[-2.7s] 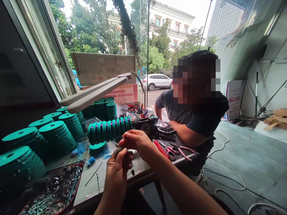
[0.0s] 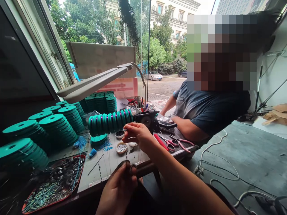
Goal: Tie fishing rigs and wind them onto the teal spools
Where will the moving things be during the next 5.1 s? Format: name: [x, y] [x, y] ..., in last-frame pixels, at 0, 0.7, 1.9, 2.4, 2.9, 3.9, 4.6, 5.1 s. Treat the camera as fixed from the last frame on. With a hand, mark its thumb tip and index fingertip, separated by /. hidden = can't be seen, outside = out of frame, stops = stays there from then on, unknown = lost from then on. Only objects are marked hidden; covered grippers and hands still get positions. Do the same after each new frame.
beaded fishing line rig: [126, 155] [127, 155] [125, 145] [124, 143] [126, 142] [129, 145] [130, 153] [138, 171]
left hand: [127, 169]/[128, 164] [131, 169]/[130, 162] [128, 150]/[131, 145] [127, 150]/[128, 144] [127, 151]/[129, 146] [135, 156]/[131, 149] [135, 163]/[131, 154] [138, 182]/[137, 172]
right hand: [124, 125]/[125, 129] [125, 125]/[124, 128] [127, 144]/[126, 148] [123, 139]/[123, 142] [124, 131]/[125, 135] [131, 133]/[131, 129] [141, 143]/[142, 146] [143, 157]/[138, 159]

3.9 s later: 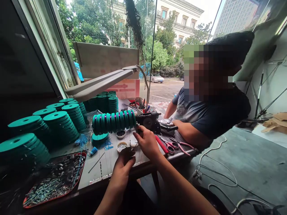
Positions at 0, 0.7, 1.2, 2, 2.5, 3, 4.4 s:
beaded fishing line rig: [130, 145] [132, 152] [139, 170] [133, 171] [135, 170] [130, 179] outside
left hand: [136, 156]/[132, 149] [136, 163]/[132, 154] [139, 180]/[139, 171] [145, 179]/[145, 181] [137, 179]/[140, 182] [132, 187]/[137, 191] outside
right hand: [133, 133]/[133, 129] [144, 142]/[145, 146] [145, 156]/[140, 158] [138, 156]/[133, 161] [139, 153]/[139, 157] [129, 155]/[130, 159] [131, 155]/[132, 158]

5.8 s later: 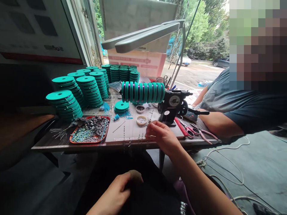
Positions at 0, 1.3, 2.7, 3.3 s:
beaded fishing line rig: [137, 171] [148, 162] [143, 168] [142, 168]
left hand: [136, 191]/[144, 182] [147, 161]/[150, 171] [145, 173]/[144, 176] [143, 176]/[141, 179]
right hand: [151, 123]/[151, 128] [154, 120]/[154, 123] stops

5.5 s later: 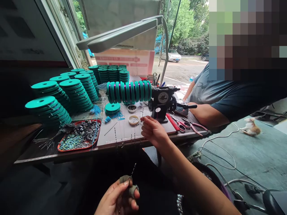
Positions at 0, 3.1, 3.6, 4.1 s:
beaded fishing line rig: [133, 170] [146, 164] [139, 177] [137, 179]
right hand: [143, 118]/[143, 121] [140, 186]/[135, 180] [141, 174]/[136, 174] [138, 178]/[133, 178]

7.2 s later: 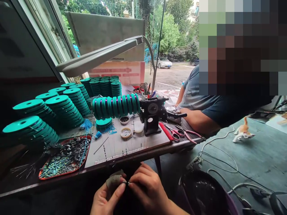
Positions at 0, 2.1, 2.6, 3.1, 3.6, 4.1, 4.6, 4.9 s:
pink-handled scissors: [175, 132] [175, 132] [175, 132] [175, 132] [183, 134] [144, 172] stops
beaded fishing line rig: [127, 183] [125, 182] [130, 169] [128, 158] [127, 166] [128, 172] stops
right hand: [130, 184]/[129, 188] [130, 184]/[126, 187] [136, 172]/[132, 177] [174, 148]/[166, 142] [185, 137]/[186, 135] [151, 185]/[154, 174] stops

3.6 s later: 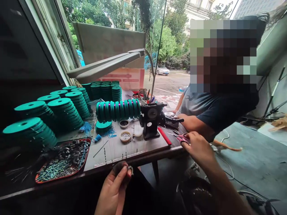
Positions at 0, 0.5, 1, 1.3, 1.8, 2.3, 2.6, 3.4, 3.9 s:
pink-handled scissors: [181, 138] [144, 175] [144, 174] [144, 175] [145, 174] [143, 179] [145, 182] [143, 179] [143, 178]
beaded fishing line rig: [128, 167] [129, 173] [129, 174] [129, 174] [130, 173] [130, 170] stops
left hand: [129, 165]/[127, 163] [131, 173]/[131, 170] [132, 174]/[131, 170] [132, 174]/[131, 170] [134, 174]/[133, 172] [134, 172]/[134, 173] [133, 171]/[134, 173] [133, 176]/[135, 172] [133, 173]/[133, 173]
right hand: [183, 142]/[184, 139] [151, 187]/[154, 176] [151, 187]/[155, 174] [152, 189]/[156, 175] [152, 188]/[157, 176] [149, 198]/[156, 191] [148, 197]/[154, 195] [151, 204]/[156, 186] [153, 194]/[157, 184]

